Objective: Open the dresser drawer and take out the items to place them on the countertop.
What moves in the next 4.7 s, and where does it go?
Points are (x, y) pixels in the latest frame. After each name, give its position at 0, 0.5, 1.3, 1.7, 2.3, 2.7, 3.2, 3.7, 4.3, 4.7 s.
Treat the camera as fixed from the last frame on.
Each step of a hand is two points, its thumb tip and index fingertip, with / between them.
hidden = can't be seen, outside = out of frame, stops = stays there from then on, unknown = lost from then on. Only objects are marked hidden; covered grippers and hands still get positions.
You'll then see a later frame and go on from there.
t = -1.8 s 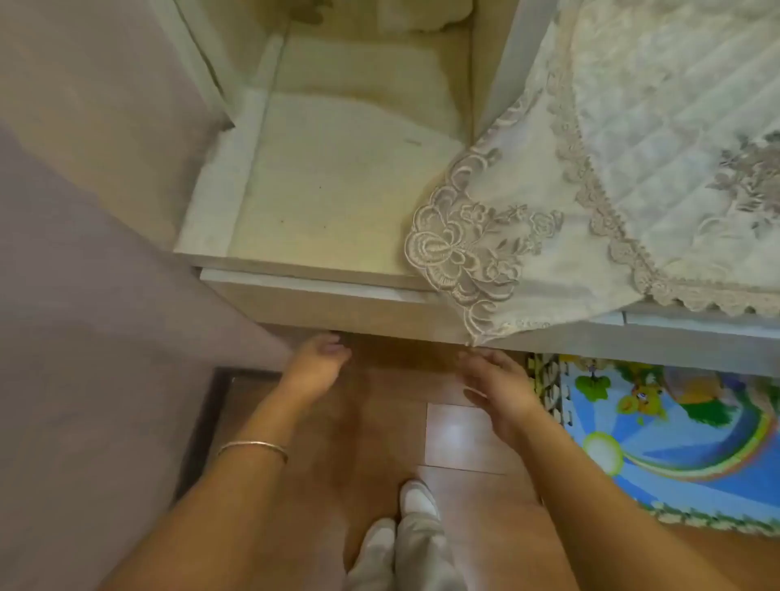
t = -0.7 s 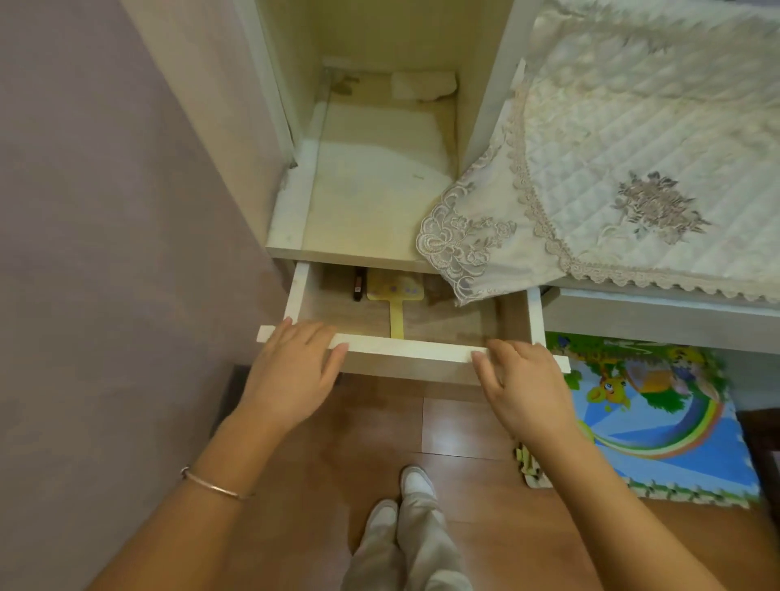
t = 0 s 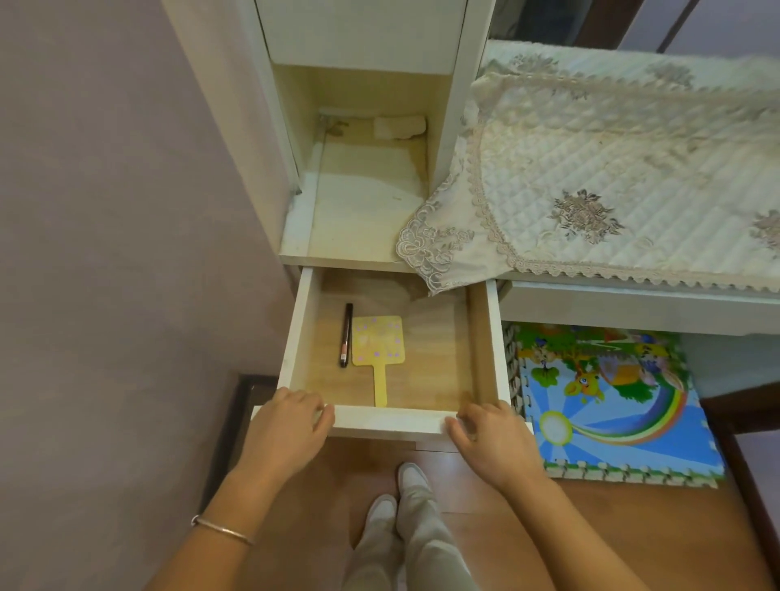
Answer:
small white wooden drawer: (392, 359) (391, 362) (374, 365) stops
wide white wooden drawer: (640, 308) (640, 308) (640, 308) (640, 308) (640, 308) (628, 315) (655, 341) (640, 341) (637, 372) (631, 393)
left hand: (329, 398)/(322, 405) (340, 395)/(337, 387) (767, 294)/(726, 212) outside/(761, 232) (569, 342)/(561, 341) (555, 343)/(565, 330) (615, 379)/(611, 378) (630, 359)/(604, 353) (647, 416)/(636, 442) (659, 449)/(663, 484)
right hand: (450, 412)/(459, 421) (465, 427)/(473, 390) outside outside (670, 347)/(663, 347) (669, 344)/(674, 339) (736, 407)/(721, 402) (772, 368)/(759, 364) outside outside

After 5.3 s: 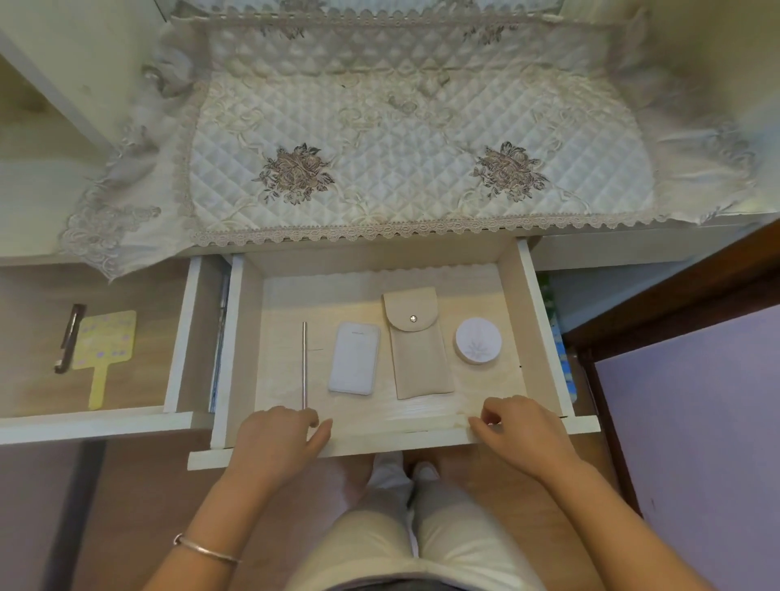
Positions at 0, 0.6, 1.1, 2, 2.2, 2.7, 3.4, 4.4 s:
wide white wooden drawer: (390, 351) (369, 360) stops
small white wooden drawer: (634, 246) (634, 246) (634, 246) (617, 251) (617, 261) (694, 269) (702, 301) (653, 314)
red and white remote control: hidden hidden hidden hidden hidden (673, 247) (673, 247) (663, 309)
white comb: hidden hidden hidden hidden hidden (708, 247) (708, 247) (690, 307)
left hand: (331, 412)/(321, 412) (507, 276)/(474, 245) (702, 217)/(634, 185) (547, 274)/(557, 267) (556, 288)/(567, 280) (641, 293)/(629, 294) (655, 348)/(626, 355) (662, 310)/(618, 291)
right hand: (471, 411)/(481, 418) (600, 278)/(618, 233) (766, 208)/(776, 160) (639, 264)/(641, 260) (647, 278)/(644, 271) (739, 294)/(730, 287) (756, 343)/(745, 349) (664, 306)/(674, 280)

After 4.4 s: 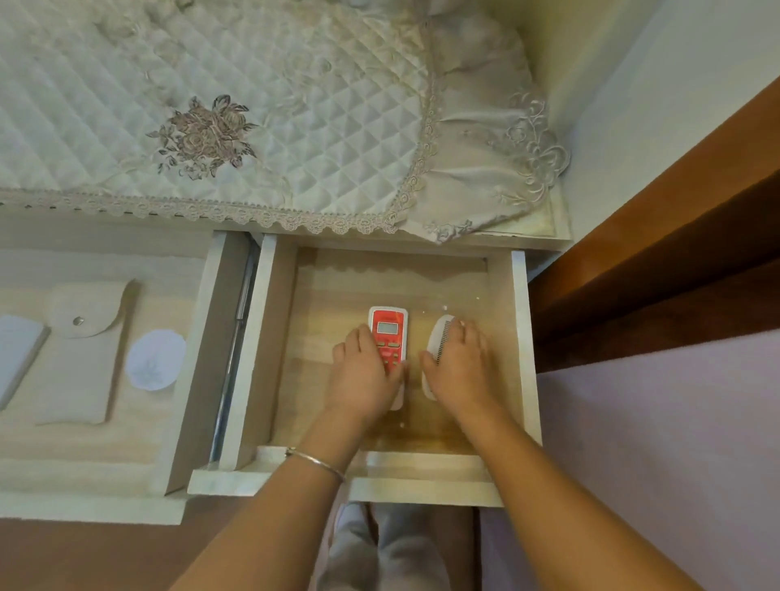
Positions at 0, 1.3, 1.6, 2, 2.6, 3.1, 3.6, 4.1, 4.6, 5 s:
red and white remote control: (388, 353) (282, 94) (300, 116) (293, 113) stops
white comb: (435, 353) (371, 111) (374, 135) (358, 120) (367, 127) stops
beige snap pouch: (80, 351) (80, 351) (80, 351) (80, 351) (80, 351) (91, 349) (95, 342) outside (168, 113) (148, 107)
round white jar: (155, 359) (155, 359) (155, 359) (155, 359) (155, 359) (160, 361) (142, 366) (140, 170) (244, 111) (226, 106)
left hand: (405, 352)/(368, 319) (307, 105)/(257, 51) (324, 116)/(281, 75) (259, 118)/(227, 72) (48, 366)/(5, 304) (86, 364)/(47, 316) (65, 351)/(69, 320) outside (136, 94)/(133, 83) (106, 108)/(95, 77)
right hand: (423, 346)/(454, 312) (392, 88)/(390, 70) (384, 109)/(389, 92) (343, 120)/(359, 82) (141, 366)/(166, 280) (125, 376)/(142, 313) (100, 376)/(128, 322) (81, 194)/(96, 103) (199, 120)/(230, 67) (177, 115)/(202, 54)

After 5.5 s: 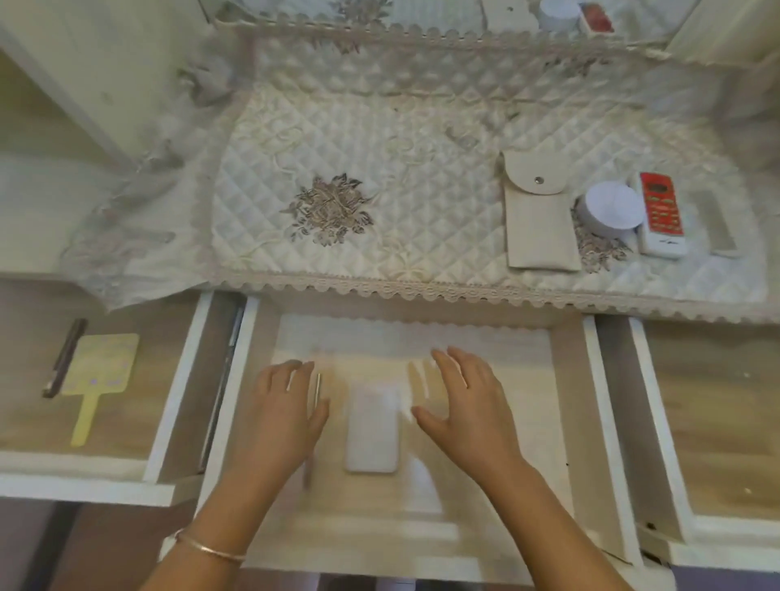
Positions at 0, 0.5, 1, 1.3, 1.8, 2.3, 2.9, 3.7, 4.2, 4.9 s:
thin silver metal stick: (313, 426) (314, 419) (328, 335) (376, 207) (396, 216) (406, 212) stops
white rectangular power bank: (373, 428) (368, 424) (383, 383) (449, 234) (467, 212) stops
dark cosmetic pen: (65, 357) (65, 357) (65, 357) (65, 357) (65, 357) (65, 357) (65, 357) (52, 355) (17, 343) (247, 159)
yellow hand mirror: (99, 370) (99, 370) (99, 370) (99, 370) (99, 370) (99, 370) (99, 370) (108, 366) (98, 354) (355, 192)
left hand: (325, 399)/(307, 375) (309, 414)/(303, 411) (326, 339)/(319, 345) (376, 208)/(370, 215) (400, 197)/(388, 203) (328, 259)/(305, 230) (80, 390)/(22, 343) (51, 378)/(51, 367) (9, 372)/(28, 352) (256, 191)/(264, 188)
right hand: (412, 411)/(433, 357) (338, 426)/(394, 405) (352, 405)/(405, 367) (414, 249)/(476, 224) (439, 213)/(493, 200) (394, 261)/(419, 195) (135, 394)/(163, 325) (97, 401)/(115, 382) (94, 382)/(118, 357) (347, 215)/(365, 208)

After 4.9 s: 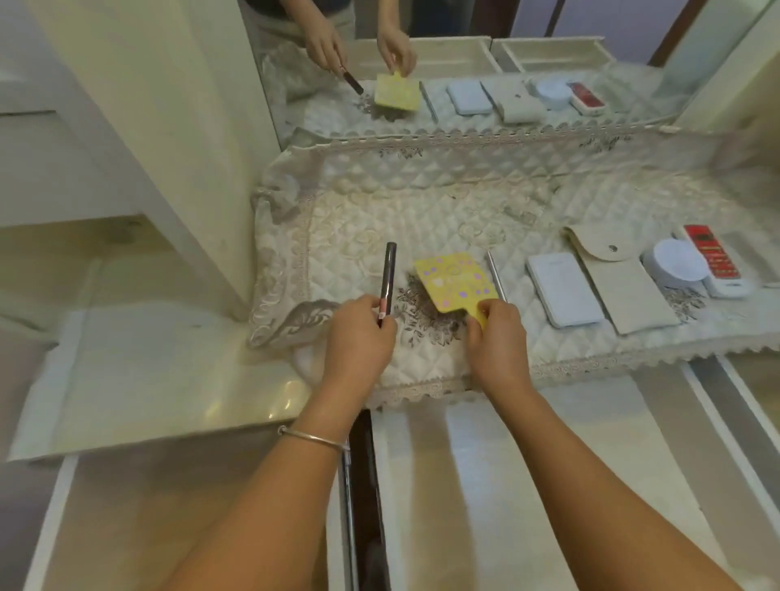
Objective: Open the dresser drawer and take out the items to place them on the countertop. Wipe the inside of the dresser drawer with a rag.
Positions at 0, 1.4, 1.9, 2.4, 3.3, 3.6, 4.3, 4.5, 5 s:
dark cosmetic pen: (388, 283) (402, 292) stops
left hand: (387, 308)/(387, 301) (431, 548)/(448, 402) unknown
right hand: (473, 314)/(481, 301) outside/(679, 575) unknown

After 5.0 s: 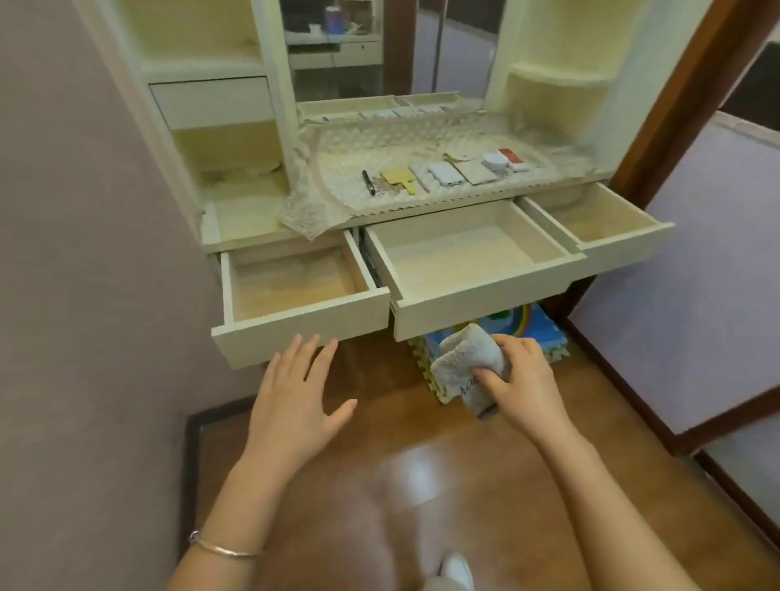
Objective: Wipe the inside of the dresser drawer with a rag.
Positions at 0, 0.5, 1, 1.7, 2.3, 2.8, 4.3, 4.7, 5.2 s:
gray folded rag: (469, 368) (346, 252) (282, 289) (271, 305) (258, 314) (266, 298) (302, 277) (258, 321) (280, 312)
left hand: (359, 383)/(335, 322) (295, 272)/(262, 248) (244, 289)/(202, 280) (248, 298)/(211, 304) (248, 302)/(213, 305) (248, 307)/(216, 311) (249, 310)/(214, 308) (238, 309)/(215, 320) (240, 314)/(213, 318)
right hand: (473, 364)/(480, 335) (343, 240)/(339, 226) (270, 270)/(257, 266) (271, 310)/(263, 315) (264, 321)/(251, 323) (265, 310)/(251, 302) (299, 284)/(289, 275) (259, 325)/(244, 329) (285, 318)/(264, 319)

